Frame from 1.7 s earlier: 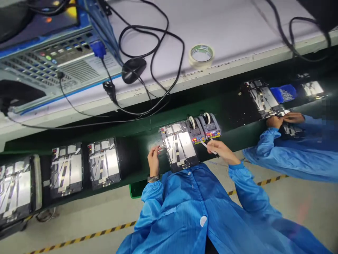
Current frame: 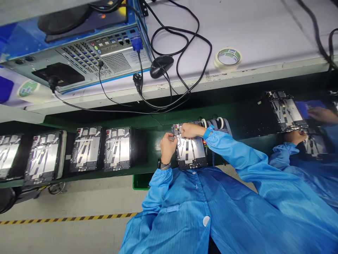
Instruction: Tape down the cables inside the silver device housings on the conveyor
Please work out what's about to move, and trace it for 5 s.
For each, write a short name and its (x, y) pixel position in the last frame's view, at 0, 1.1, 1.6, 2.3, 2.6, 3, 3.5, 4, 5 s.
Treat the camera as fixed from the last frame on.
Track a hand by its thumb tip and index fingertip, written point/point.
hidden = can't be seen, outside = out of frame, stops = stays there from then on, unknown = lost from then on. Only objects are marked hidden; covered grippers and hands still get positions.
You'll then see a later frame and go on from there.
long white tape strip: (178, 135) (185, 137) (185, 137) (189, 134) hidden hidden hidden hidden hidden
short white tape strip: hidden hidden hidden hidden hidden hidden hidden (229, 145) (217, 111)
left hand: (176, 138)/(174, 136) (178, 139)/(174, 135) (177, 137)/(173, 135) (178, 136)/(174, 135) (183, 135)/(174, 133) (187, 134)/(172, 127) (187, 134)/(174, 127) (187, 134)/(175, 127) (201, 128)/(198, 124)
right hand: (183, 137)/(186, 139) (189, 137)/(196, 137) (189, 138)/(195, 137) (202, 132)/(207, 134) (231, 145)/(230, 147) (223, 144)/(224, 147) (225, 146)/(229, 148) (223, 145)/(228, 146) (207, 123)/(215, 114)

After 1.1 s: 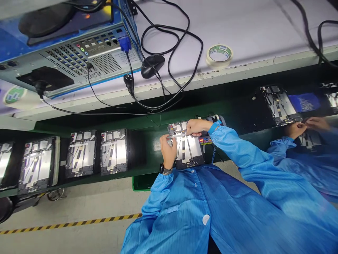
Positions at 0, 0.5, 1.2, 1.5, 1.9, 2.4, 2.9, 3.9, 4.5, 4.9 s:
short white tape strip: hidden hidden hidden hidden hidden hidden (226, 142) (211, 109) (195, 104) (198, 102)
short white tape strip: hidden hidden hidden hidden hidden hidden hidden (203, 117) (195, 114) (196, 116)
left hand: (173, 139)/(170, 135) (173, 137)/(169, 135) (174, 136)/(170, 135) (179, 135)/(170, 133) (183, 134)/(168, 127) (183, 133)/(169, 127) (183, 133)/(170, 127) (196, 127)/(193, 123) (190, 127)/(189, 123) (190, 127)/(187, 122)
right hand: (185, 136)/(192, 136) (185, 137)/(191, 136) (198, 131)/(203, 133) (227, 142)/(226, 144) (219, 141)/(221, 144) (222, 143)/(225, 144) (220, 142)/(225, 143) (202, 122)/(209, 112) (195, 126)/(196, 105) (197, 121)/(196, 106)

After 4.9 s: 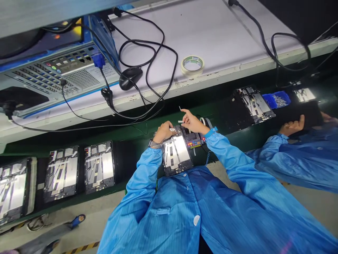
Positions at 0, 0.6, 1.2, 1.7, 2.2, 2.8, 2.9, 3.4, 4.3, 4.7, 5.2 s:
short white tape strip: (180, 108) (168, 119) (167, 117) (167, 118) (166, 118) (181, 112) (180, 115) (177, 120) (152, 125) (149, 128) (158, 129)
short white tape strip: (181, 121) (174, 129) hidden hidden hidden hidden hidden hidden hidden hidden hidden
left hand: (176, 133)/(172, 128) (176, 133)/(171, 126) (176, 133)/(172, 126) (176, 133)/(171, 126) (176, 134)/(172, 126) (176, 133)/(171, 127) (176, 133)/(170, 127) (163, 131)/(161, 126) (158, 141)/(155, 136) stops
right hand: (182, 127)/(179, 112) (180, 131)/(170, 122) (176, 134)/(169, 121) (177, 134)/(170, 123) (177, 133)/(169, 120) (179, 130)/(181, 114) (178, 134)/(180, 117) (177, 137)/(177, 122) (162, 136)/(154, 128) (162, 136)/(152, 131) (162, 141)/(158, 133)

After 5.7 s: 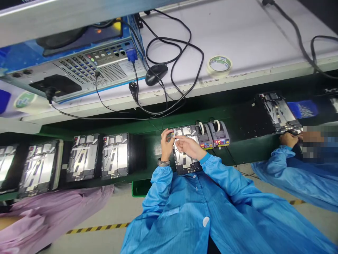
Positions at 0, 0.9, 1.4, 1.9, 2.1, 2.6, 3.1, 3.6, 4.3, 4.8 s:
silver device housing: (187, 150) (187, 150) (187, 150) (187, 150) (187, 150) (187, 150) (187, 150) (180, 153) (112, 155) (111, 157)
left hand: (174, 137)/(173, 132) (174, 137)/(174, 133) (174, 137)/(175, 134) (173, 137)/(175, 134) (173, 137)/(175, 134) (174, 136)/(175, 133) (174, 138)/(172, 132) (171, 165)/(161, 153) (104, 160)/(100, 158) (122, 158)/(119, 152)
right hand: (179, 139)/(175, 137) (182, 132)/(176, 136) (182, 131)/(175, 135) (182, 138)/(176, 136) (183, 139)/(175, 137) (181, 142)/(176, 142) (202, 144)/(201, 136) (187, 166)/(194, 146) (116, 169)/(127, 149) (185, 190)/(181, 195)

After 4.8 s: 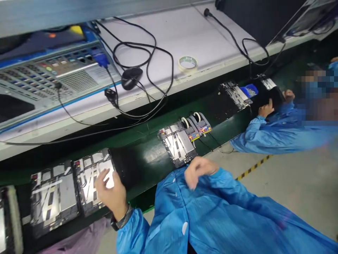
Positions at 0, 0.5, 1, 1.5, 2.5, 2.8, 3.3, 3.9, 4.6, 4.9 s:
long white tape strip: (194, 145) (196, 142) (169, 135) (165, 137) (167, 138) (170, 137) (171, 137) (172, 136) (175, 136) (175, 136)
left hand: (115, 173)/(109, 169) (160, 149)/(158, 147) (163, 142)/(162, 141) (162, 140)/(162, 140) (165, 141)/(163, 139) (165, 141)/(163, 139) (164, 141)/(161, 139) (168, 141)/(162, 138) (178, 138)/(166, 128) (178, 137)/(165, 128)
right hand: (191, 174)/(189, 182) (195, 143)/(197, 145) (178, 138)/(179, 138) (171, 137)/(172, 139) (171, 139)/(172, 138) (175, 137)/(177, 137) (178, 135)/(182, 137) (179, 134)/(179, 136) stops

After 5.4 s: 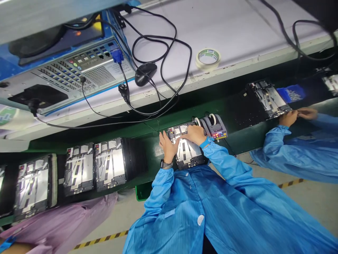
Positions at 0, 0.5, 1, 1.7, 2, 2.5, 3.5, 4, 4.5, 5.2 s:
short white tape strip: hidden hidden hidden hidden (224, 140) (227, 142) (203, 110) (196, 115) (188, 116) (181, 117)
short white tape strip: hidden hidden hidden hidden hidden (219, 142) (194, 122) (190, 127) hidden hidden
left hand: (178, 139)/(165, 131) (173, 139)/(169, 136) (172, 139)/(170, 136) (175, 139)/(170, 136) (175, 139)/(170, 136) (175, 139)/(169, 136) (189, 131)/(192, 131) (189, 130)/(189, 128) (189, 131)/(185, 124) (189, 131)/(184, 124)
right hand: (181, 137)/(190, 133) (204, 135)/(207, 139) (220, 140)/(221, 144) (223, 142)/(225, 143) (220, 141)/(224, 142) (220, 142)/(228, 144) (196, 123)/(202, 112) (193, 128)/(195, 116) (195, 131)/(190, 120) (193, 128)/(183, 120)

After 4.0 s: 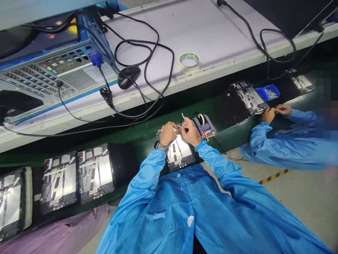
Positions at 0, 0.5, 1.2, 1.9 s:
short white tape strip: (183, 116) (176, 117) (170, 118) (170, 115)
right hand: (181, 128)/(182, 117) (183, 131)/(178, 120) (181, 129)/(172, 121) (178, 132)/(171, 119)

